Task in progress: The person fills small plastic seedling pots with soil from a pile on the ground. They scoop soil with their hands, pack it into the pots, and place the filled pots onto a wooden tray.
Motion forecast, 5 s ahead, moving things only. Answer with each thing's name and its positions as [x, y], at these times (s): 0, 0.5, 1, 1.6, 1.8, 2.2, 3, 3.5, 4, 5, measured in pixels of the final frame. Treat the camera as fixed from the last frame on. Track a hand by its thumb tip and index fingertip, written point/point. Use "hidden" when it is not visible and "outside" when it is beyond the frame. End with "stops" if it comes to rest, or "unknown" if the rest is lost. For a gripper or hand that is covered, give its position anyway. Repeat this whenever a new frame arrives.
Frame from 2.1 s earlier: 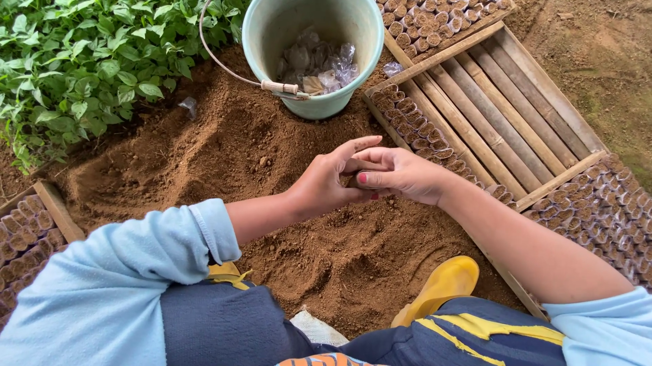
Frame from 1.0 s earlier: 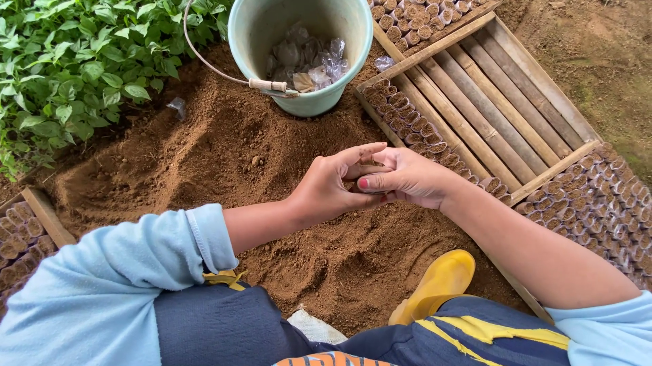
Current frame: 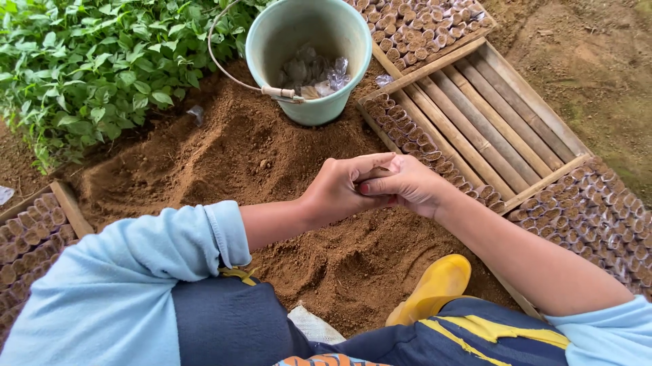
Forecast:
soil-filled plastic seedling pot: [371, 181] [381, 194] [381, 208] [383, 181] [379, 162] [365, 140] [395, 141] [418, 144] [412, 140] [399, 128]
left hand: [393, 197]/[397, 148] [402, 207]/[406, 152] [386, 219]/[409, 157] [389, 200]/[407, 142] [382, 188]/[395, 126] [372, 172]/[378, 113] [404, 166]/[420, 137] [409, 174]/[433, 136] [408, 169]/[427, 134] [392, 165]/[399, 120]
right hand: [363, 188]/[358, 172] [369, 188]/[368, 173] [375, 198]/[369, 184] [374, 186]/[370, 171] [373, 172]/[368, 158] [362, 163]/[358, 153] [384, 169]/[381, 156] [399, 168]/[394, 159] [393, 167]/[390, 155] [407, 144]/[405, 134]

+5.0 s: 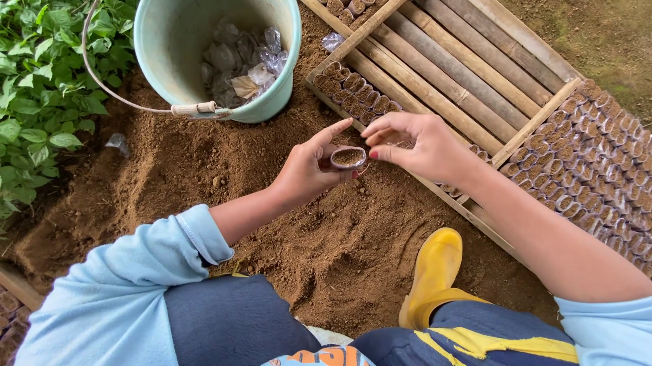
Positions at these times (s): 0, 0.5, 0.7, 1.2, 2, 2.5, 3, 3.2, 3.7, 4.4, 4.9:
soil-filled plastic seedling pot: [347, 159] [342, 160] [336, 161] [324, 162] [471, 119] [456, 149] [453, 153] [456, 144] stops
teal plastic bucket: [218, 50] [218, 50] [218, 50] [218, 50] [218, 50] [218, 50] [218, 50] [218, 50] [218, 50] [236, 66] [247, 75]
left hand: [356, 176]/[353, 117] [350, 178]/[350, 129] [346, 175]/[351, 145] [333, 181]/[333, 153] [386, 206]/[403, 188] [363, 226]/[377, 222] [358, 218]/[374, 220] [350, 216]/[364, 218] [327, 188]/[319, 201] [256, 175]/[265, 160] [260, 175]/[271, 162]
right hand: [368, 153]/[363, 140] [364, 168]/[367, 161] [358, 167]/[359, 163] [341, 182]/[331, 154] [460, 135]/[455, 124] [454, 157]/[441, 157] [448, 147]/[431, 152] [443, 137]/[426, 141] [321, 134]/[311, 127] [287, 145]/[281, 147] [291, 106]/[290, 94]

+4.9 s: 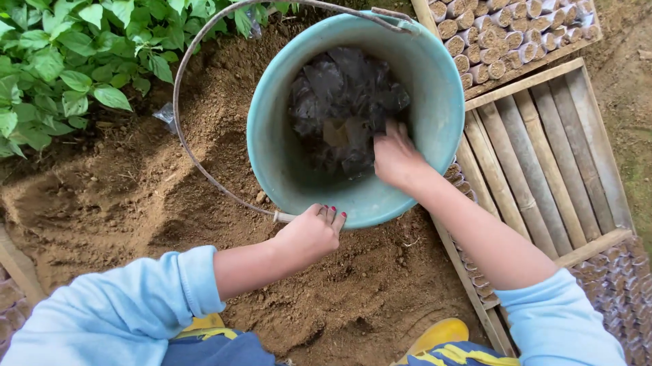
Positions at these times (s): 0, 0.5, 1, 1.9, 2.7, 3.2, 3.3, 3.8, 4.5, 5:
teal plastic bucket: [354, 119] [357, 103] [337, 170] stops
small clear plastic seedling bag: hidden [365, 142] [329, 226] [328, 229] [325, 219] [339, 235] [340, 237] [346, 242] [333, 245] [327, 238]
left hand: [324, 228]/[340, 219] [310, 197]/[339, 188] [309, 229]/[310, 205] [310, 234]/[311, 232] [316, 219]/[322, 217] [333, 239]/[343, 231] [332, 241]/[343, 233] [337, 249]/[345, 239] [334, 254]/[339, 244] [326, 253]/[334, 238]
right hand: [377, 160]/[380, 146] [373, 150]/[376, 145] [336, 226]/[351, 201] [364, 243]/[362, 236] [361, 224]/[352, 233] [356, 242]/[368, 228] [361, 244]/[376, 232] [404, 235]/[387, 232] [379, 238]/[363, 254] [341, 238]/[336, 238]

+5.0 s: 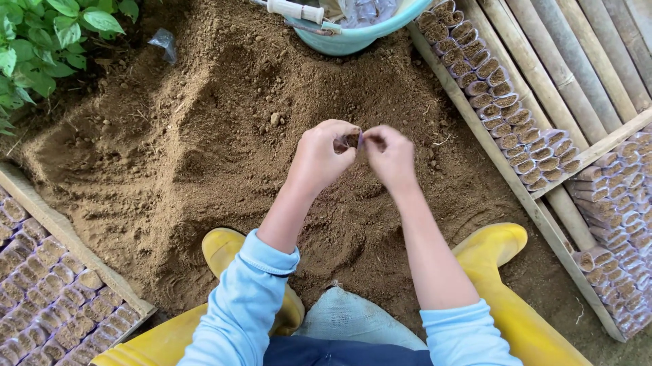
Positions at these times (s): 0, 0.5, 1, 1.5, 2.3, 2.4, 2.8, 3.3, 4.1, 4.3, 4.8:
small clear plastic seedling bag: [350, 140] [349, 144] [351, 144] [354, 148] [358, 150] [357, 149] [361, 154] [364, 154] [364, 159] [365, 158] [367, 150]
left hand: [352, 151]/[358, 133] [348, 150]/[357, 134] [350, 152]/[357, 136] [352, 155]/[360, 139] [355, 154]/[363, 141] [355, 155]/[364, 141] [362, 160]/[370, 148] [361, 163]/[372, 148] [363, 166]/[373, 153] [366, 169]/[372, 156] [365, 159]/[374, 140]
right hand: [365, 142]/[360, 142] [397, 141]/[395, 142] [411, 142]/[410, 145] [355, 157]/[354, 182] [421, 121]/[397, 120] [417, 122]/[396, 126] [418, 117]/[404, 145] [368, 152]/[385, 146] [418, 121]/[400, 146] [414, 126]/[389, 149] [370, 151]/[381, 128]

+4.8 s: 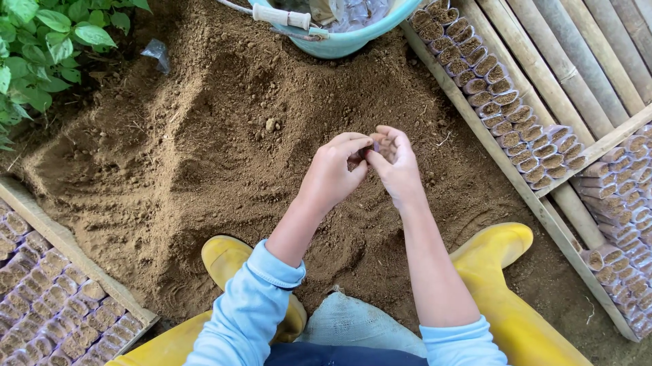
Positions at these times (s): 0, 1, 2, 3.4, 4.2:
small clear plastic seedling bag: [364, 153] [336, 131] [342, 139] [349, 154] [364, 161]
left hand: [362, 161]/[370, 142] [344, 144]/[340, 115] [350, 150]/[348, 114] [361, 167]/[360, 141] [373, 167]/[376, 143]
right hand: [367, 153]/[378, 129] [331, 166]/[334, 164] [344, 173]/[352, 187] [407, 106]/[383, 142] [361, 173]/[369, 161]

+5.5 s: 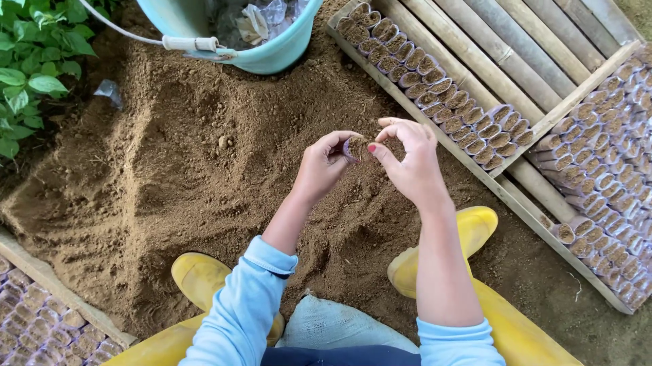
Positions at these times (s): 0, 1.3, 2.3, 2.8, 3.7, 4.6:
small clear plastic seedling bag: [354, 148] [286, 161] [293, 172] [296, 174] [301, 175] [290, 153]
left hand: [358, 158]/[354, 138] [293, 169]/[288, 144] [305, 190]/[305, 157] [300, 194]/[302, 159] [309, 194]/[307, 162] [303, 162]/[282, 135]
right hand: [368, 144]/[377, 145] [283, 155]/[290, 139] [289, 168]/[289, 148] [295, 169]/[293, 146] [308, 178]/[298, 150] [289, 154]/[299, 130]

